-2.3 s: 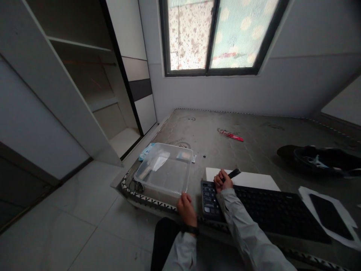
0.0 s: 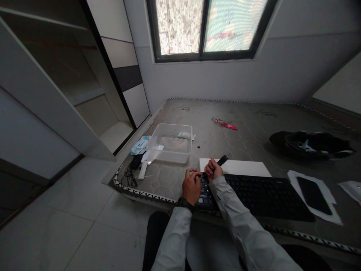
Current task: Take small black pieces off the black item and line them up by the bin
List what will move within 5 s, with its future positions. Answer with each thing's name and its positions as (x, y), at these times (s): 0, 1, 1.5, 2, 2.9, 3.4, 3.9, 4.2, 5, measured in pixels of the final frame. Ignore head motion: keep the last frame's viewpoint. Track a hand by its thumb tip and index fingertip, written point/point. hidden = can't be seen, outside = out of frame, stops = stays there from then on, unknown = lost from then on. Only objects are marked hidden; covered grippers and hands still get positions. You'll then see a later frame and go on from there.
black pen-shaped prying tool: (220, 163) (210, 165) (214, 170) (213, 173) (210, 177) (213, 178) (212, 173) (213, 148) (202, 143)
right hand: (213, 152)/(212, 168) (201, 161)/(203, 170) (204, 166)/(205, 176) unknown

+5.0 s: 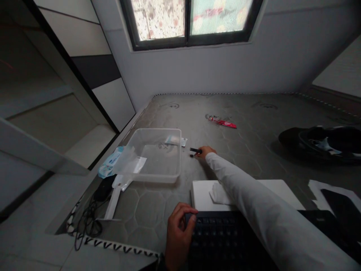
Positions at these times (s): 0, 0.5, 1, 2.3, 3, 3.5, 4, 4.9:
black pen-shaped prying tool: (196, 151) (196, 152) (196, 152) (240, 206) (222, 194) hidden hidden (214, 215)
left hand: (195, 215)/(197, 216) (195, 216)/(198, 217) (195, 215)/(198, 216) (201, 221)/(203, 215) (199, 217)/(202, 215) (202, 221)/(204, 216) (201, 219)/(203, 215) (197, 219)/(198, 213)
right hand: (196, 156)/(197, 154) (197, 158)/(197, 155) (197, 157)/(198, 154) (226, 201)/(224, 214) (207, 193)/(212, 203) unknown

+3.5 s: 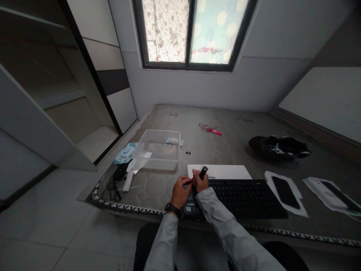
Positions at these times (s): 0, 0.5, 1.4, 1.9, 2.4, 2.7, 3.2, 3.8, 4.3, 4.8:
black pen-shaped prying tool: hidden hidden (200, 179) (201, 175) (196, 155) (195, 148) stops
small black keycap: hidden hidden (190, 180) hidden hidden hidden (192, 152) stops
left hand: (193, 183)/(194, 181) (192, 183)/(193, 181) (190, 179)/(191, 179) (183, 177)/(187, 175) (190, 181)/(191, 180) stops

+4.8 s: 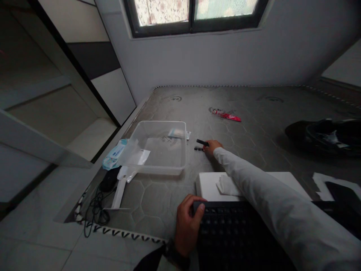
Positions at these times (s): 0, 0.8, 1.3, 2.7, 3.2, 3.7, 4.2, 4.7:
black pen-shaped prying tool: (203, 143) (202, 144) (205, 141) (256, 196) (244, 187) (236, 216) (227, 220) (223, 205)
left hand: (203, 205)/(207, 205) (204, 204)/(206, 204) (203, 203)/(206, 204) (216, 211)/(219, 205) (214, 211)/(218, 206) (216, 212)/(217, 207) (208, 206)/(209, 201) (202, 206)/(202, 198)
right hand: (205, 150)/(204, 148) (205, 150)/(204, 149) (205, 145)/(205, 142) (240, 189)/(238, 198) (228, 185)/(228, 195) (216, 206)/(218, 223) (218, 209)/(213, 210) (209, 208)/(207, 200)

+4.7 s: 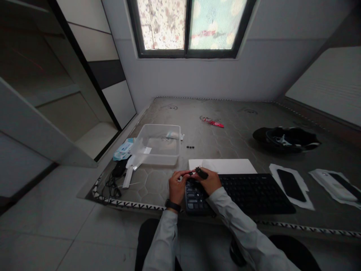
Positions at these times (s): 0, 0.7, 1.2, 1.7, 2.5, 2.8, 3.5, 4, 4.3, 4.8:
black pen-shaped prying tool: (201, 173) (201, 173) (205, 145) (199, 143) (197, 145) (197, 145) (197, 145) (201, 140) (214, 140) (237, 162)
small black keycap: (190, 174) (191, 175) (195, 156) (197, 147) stops
right hand: (193, 174)/(193, 173) (192, 177)/(193, 175) (202, 152)/(201, 150) (199, 149)/(198, 146) (198, 149)/(198, 147) (198, 149)/(199, 147) (198, 149)/(199, 147) (200, 142)/(201, 142) (213, 143)/(214, 145) (227, 160)/(220, 170)

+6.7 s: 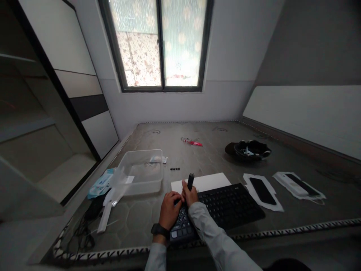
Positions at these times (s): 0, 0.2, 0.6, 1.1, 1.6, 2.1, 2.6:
black pen-shaped prying tool: (190, 182) (189, 185) (186, 190) (183, 197) (176, 199) stops
small black keycap: hidden hidden hidden (176, 195) (168, 196) stops
left hand: (183, 200)/(185, 201) (183, 200)/(185, 200) (182, 201)/(185, 199) (175, 195)/(176, 194) (167, 196)/(169, 196) stops

